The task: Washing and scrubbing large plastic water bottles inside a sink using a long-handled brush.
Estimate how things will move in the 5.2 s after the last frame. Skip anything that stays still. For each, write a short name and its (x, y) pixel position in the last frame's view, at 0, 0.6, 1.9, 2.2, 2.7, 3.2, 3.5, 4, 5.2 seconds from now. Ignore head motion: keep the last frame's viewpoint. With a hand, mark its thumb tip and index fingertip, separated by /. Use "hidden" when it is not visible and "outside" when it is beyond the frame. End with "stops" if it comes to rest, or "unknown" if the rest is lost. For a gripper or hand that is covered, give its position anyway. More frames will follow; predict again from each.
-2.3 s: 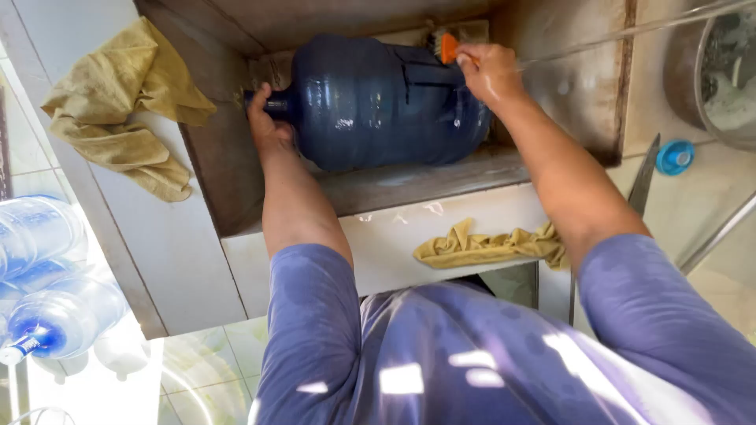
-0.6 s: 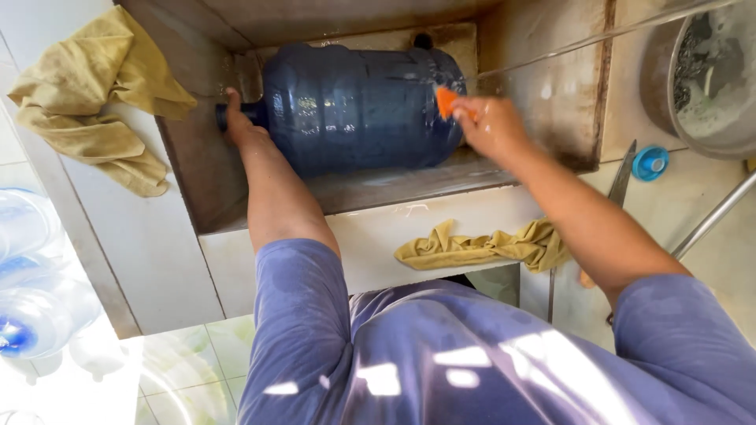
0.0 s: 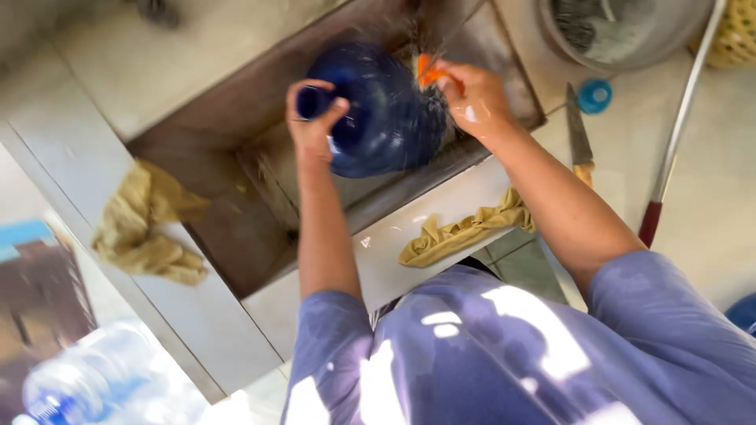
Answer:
large dark blue water bottle: (372, 112) (436, 115) (422, 119) (408, 118) (328, 165) (301, 176) (294, 175) (290, 169) (320, 210)
small orange scrub brush: (429, 72) (595, 59) (602, 72) stops
long metal-handled brush with white bristles: (683, 112) (683, 112) (675, 154) (682, 159) (656, 189) (499, 272) (486, 253) (469, 207) (500, 200)
left hand: (348, 106)/(322, 89) (468, 98)/(450, 73) (454, 89)/(435, 62) (440, 87)/(418, 59) (384, 164)/(372, 126) (385, 159)/(372, 134) (384, 175)/(373, 145) (385, 162)/(375, 136) (478, 225)/(499, 190)
right hand: (443, 84)/(441, 70) (663, 85)/(662, 80) (676, 177)/(688, 144) (675, 181)/(684, 156) (652, 219)/(664, 196) (559, 362)/(560, 334) (552, 326)/(544, 305) (507, 264)/(514, 272) (521, 238)/(546, 219)

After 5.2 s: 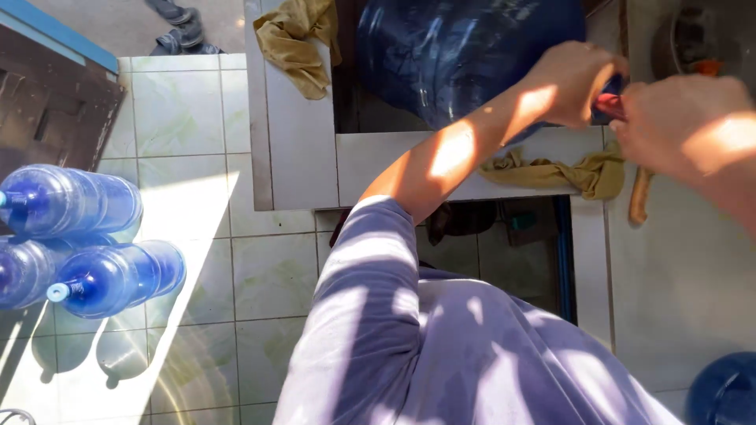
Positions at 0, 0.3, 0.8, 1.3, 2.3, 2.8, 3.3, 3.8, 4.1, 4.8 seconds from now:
large dark blue water bottle: (467, 53) (481, 63) (488, 28) (463, 37) (493, 12) (493, 23) (493, 33) (493, 43) (470, 78) (461, 66)
long metal-handled brush with white bristles: (606, 105) (605, 181) (501, 212) (475, 230) (483, 202) (511, 233) (498, 199) (482, 208) (479, 192) (475, 196)
left hand: (589, 106)/(629, 68) (584, 171)/(617, 153) (500, 192)/(526, 185) (484, 192)/(506, 188) (491, 179)/(515, 167) unknown
right hand: (621, 125)/(647, 114) (611, 197)/(611, 212) (484, 256)/(498, 262) (467, 282)/(476, 294) (464, 252)/(469, 266) (496, 280)/(508, 290) (479, 259)/(496, 269) (453, 273)/(458, 288) (459, 216)/(466, 233) (450, 243)/(454, 245)

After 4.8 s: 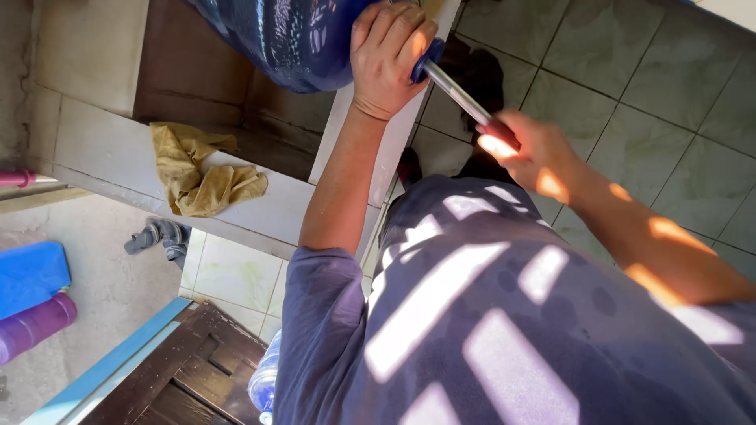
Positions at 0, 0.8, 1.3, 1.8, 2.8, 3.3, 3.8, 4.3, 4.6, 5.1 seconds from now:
large dark blue water bottle: (289, 39) outside outside outside outside outside outside outside outside outside
long metal-handled brush with white bristles: (446, 83) (472, 96) (455, 85) (448, 84) (445, 85) (424, 91) (438, 94) (436, 102) (431, 105) (429, 101)
left hand: (448, 52)/(434, 27) (445, 49)/(464, 15) (425, 76)/(444, 39) (419, 77)/(426, 46) (428, 73)/(441, 50) (412, 80)/(423, 53) (417, 69)/(433, 21) (418, 86)/(427, 65) (412, 88)/(419, 65) (416, 78)/(422, 52)
right hand: (483, 142)/(486, 133) (533, 150)/(549, 141) (513, 154)/(529, 154) (503, 156)/(520, 164) (456, 121)/(479, 124) (440, 128)/(462, 138) (456, 137)/(477, 143) (452, 149)/(470, 152) (450, 151)/(474, 163) (450, 149)/(475, 152)

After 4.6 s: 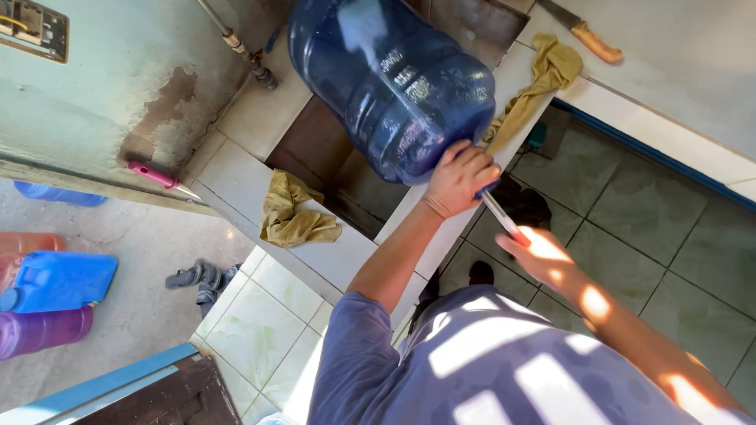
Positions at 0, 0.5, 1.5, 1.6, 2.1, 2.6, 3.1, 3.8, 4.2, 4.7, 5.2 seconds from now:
large dark blue water bottle: (391, 85) (389, 95) (383, 97) (381, 98) (380, 91) (368, 91) (379, 87) (369, 97) (369, 92) (374, 98) (366, 99)
left hand: (483, 186)/(494, 170) (490, 177)/(499, 160) (485, 186)/(492, 173) (483, 186)/(489, 172) (476, 186)/(491, 170) (473, 191)/(483, 180) (477, 185)/(489, 171) (467, 193)/(480, 177) (469, 192)/(482, 177) (477, 178)/(493, 164) (465, 195)/(481, 179)
right hand: (503, 244)/(522, 259) (504, 240)/(525, 249) (497, 235)/(516, 244) (521, 255)/(538, 265) (535, 260)/(553, 265) (534, 269)/(545, 274) (528, 261)/(541, 270) (492, 220)/(512, 224) (483, 221)/(500, 228) (500, 234)/(521, 238) (502, 237)/(521, 241)

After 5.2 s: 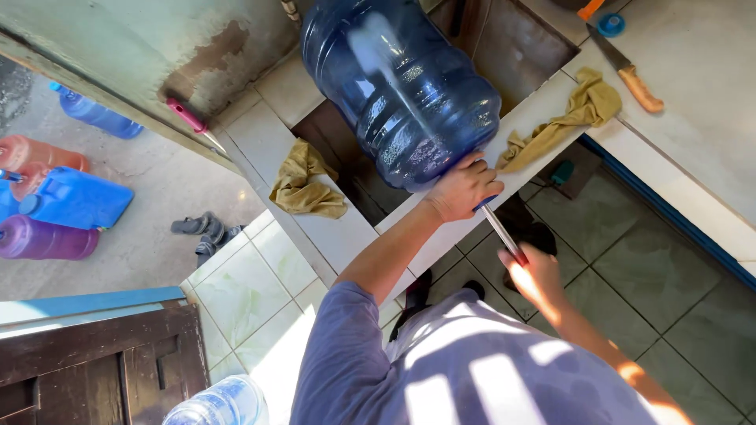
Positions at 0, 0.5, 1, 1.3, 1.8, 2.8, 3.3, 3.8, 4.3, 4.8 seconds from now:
large dark blue water bottle: (402, 91) (390, 84) (401, 91) (395, 88) (386, 100) (411, 93) (422, 87) (426, 82) (436, 74) (424, 85)
long metal-handled brush with white bristles: (494, 222) (484, 213) (487, 227) (488, 221) (491, 221) (510, 218) (513, 219) (519, 212) (514, 206) (546, 201)
left hand: (473, 204)/(491, 192) (473, 197)/(488, 183) (476, 207)/(489, 195) (481, 202)/(499, 185) (472, 203)/(485, 196) (485, 197)/(506, 183) (490, 192)/(509, 182) (495, 194)/(516, 181) (494, 182)/(512, 173) (505, 181)/(524, 171)
right hand: (499, 256)/(517, 264) (483, 241)/(501, 253) (490, 256)/(500, 270) (492, 241)/(506, 252) (490, 237)/(509, 248) (541, 279)/(550, 283) (537, 275)/(552, 293) (529, 262)/(547, 282) (539, 262)/(563, 276) (586, 259)/(601, 275)

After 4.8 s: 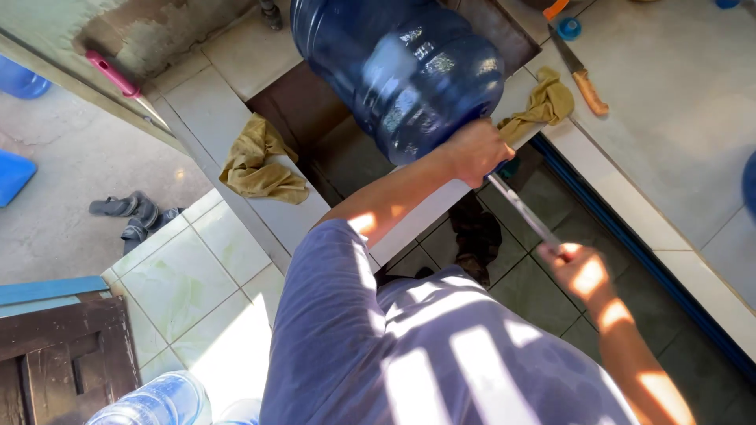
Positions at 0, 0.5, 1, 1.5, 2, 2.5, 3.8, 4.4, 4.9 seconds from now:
large dark blue water bottle: (399, 67) (397, 72) (395, 67) (392, 70) (395, 73) (403, 71) (404, 102) (439, 92) (440, 107)
long metal-handled brush with white bristles: (508, 195) (484, 206) (484, 209) (497, 206) (489, 206) (474, 215) (484, 245) (435, 257) (425, 283)
left hand: (474, 173)/(492, 165) (467, 183)/(487, 169) (462, 186)/(486, 177) (463, 184)/(484, 174) (463, 190)/(487, 178) (455, 194)/(472, 185) (469, 206)/(487, 194) (447, 242)/(468, 241) (442, 267)/(465, 271)
right hand: (541, 251)/(553, 266) (505, 272)/(520, 290) (503, 277)/(514, 293) (530, 259)/(541, 269) (504, 250)/(517, 268) (472, 252)/(481, 267) (511, 339)/(519, 355) (435, 324)/(432, 339) (411, 346)/(406, 365)

